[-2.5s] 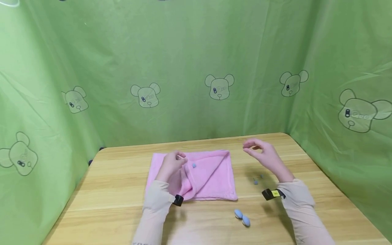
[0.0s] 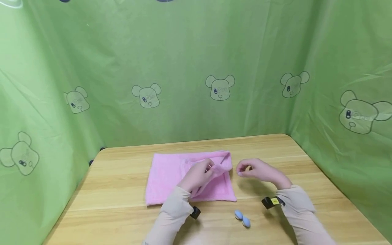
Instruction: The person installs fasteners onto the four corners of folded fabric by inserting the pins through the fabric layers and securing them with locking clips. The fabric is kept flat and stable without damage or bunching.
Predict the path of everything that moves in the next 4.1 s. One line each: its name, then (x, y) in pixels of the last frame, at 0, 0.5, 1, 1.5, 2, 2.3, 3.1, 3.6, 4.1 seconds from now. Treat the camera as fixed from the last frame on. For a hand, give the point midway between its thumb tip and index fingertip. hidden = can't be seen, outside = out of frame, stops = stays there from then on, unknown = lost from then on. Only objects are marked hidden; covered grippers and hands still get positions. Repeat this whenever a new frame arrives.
small blue-headed pin: (241, 174) (220, 173) (218, 172) (215, 169) hidden hidden hidden hidden hidden
left hand: (224, 168) (219, 161) (220, 161) (221, 162) (224, 164) (226, 166) (223, 167) (237, 197) (247, 214)
right hand: (247, 174) (229, 172) (226, 172) (224, 168) (222, 162) (224, 166) stops

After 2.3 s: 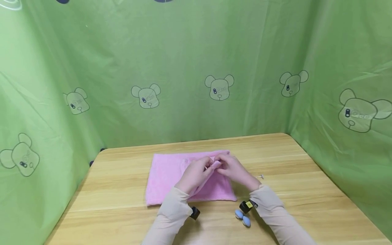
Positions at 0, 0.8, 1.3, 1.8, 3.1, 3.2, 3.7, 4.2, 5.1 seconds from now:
blue oval locking clip: (239, 214) (239, 214) (239, 214) (239, 214) (216, 187) (214, 180) (205, 155) (207, 159) (210, 162)
left hand: (226, 166) (223, 166) (237, 197) (247, 213) (228, 188) (227, 181) (217, 153) (219, 156) (221, 160)

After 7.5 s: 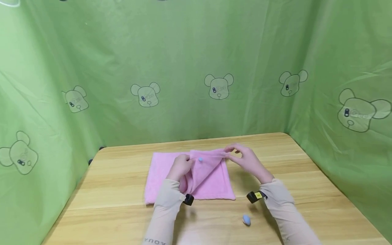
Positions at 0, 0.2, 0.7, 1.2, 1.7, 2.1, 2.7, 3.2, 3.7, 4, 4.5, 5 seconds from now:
small blue-headed pin: (260, 176) (260, 176) (260, 176) (260, 176) (260, 176) (260, 176) (260, 178) (252, 176) (228, 177) (224, 177) (222, 176) hidden
left hand: (204, 162) (200, 164) (200, 162) (206, 161) (228, 184) (233, 197) (234, 193) (231, 178) (221, 169) (223, 169) (225, 170) (230, 172)
right hand: (234, 152) (239, 150) (248, 145) (260, 153) (270, 170) (270, 174) (267, 180) (259, 175) (236, 176) (231, 176) (229, 175) (228, 170)

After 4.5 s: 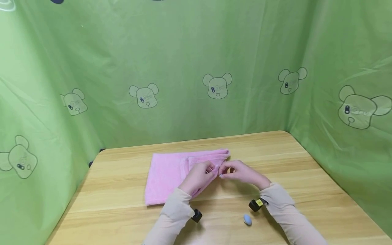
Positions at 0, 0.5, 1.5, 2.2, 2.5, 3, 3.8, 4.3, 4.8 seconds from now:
blue oval locking clip: (247, 220) (247, 220) (247, 220) (247, 220) (247, 220) (248, 219) (242, 218) (227, 186) (208, 161)
left hand: (225, 170) (229, 172) (228, 174) (244, 211) (251, 221) (255, 222) (248, 217) (237, 187) (221, 162)

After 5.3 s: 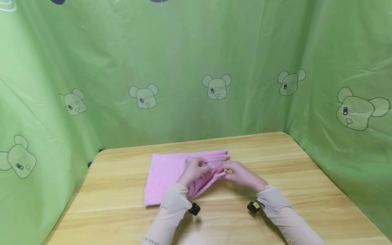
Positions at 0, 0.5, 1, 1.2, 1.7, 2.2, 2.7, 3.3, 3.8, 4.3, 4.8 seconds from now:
blue oval locking clip: (209, 165) (213, 167) (213, 168) (214, 168) (214, 169) (215, 170) (216, 172) (216, 171) (220, 178) (224, 187) (224, 187)
left hand: (220, 166) (224, 168) (225, 168) (225, 169) (225, 168) (225, 170) (225, 170) (196, 149) (163, 153) (161, 164) (159, 165)
right hand: (226, 175) (226, 176) (226, 176) (226, 176) (227, 176) (227, 175) (227, 175) (228, 176) (233, 181) (239, 191) (243, 197)

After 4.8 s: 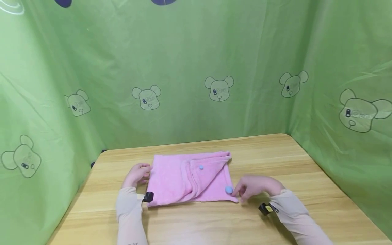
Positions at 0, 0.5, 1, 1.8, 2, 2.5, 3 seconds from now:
small blue-headed pin: (201, 167) (201, 167) (201, 167) (201, 167) (202, 169) (213, 171) hidden
left hand: (161, 166) (163, 169) (164, 171) (164, 172) stops
right hand: (245, 198) (243, 184) (212, 154) (201, 163) (202, 164) (214, 163) (233, 180)

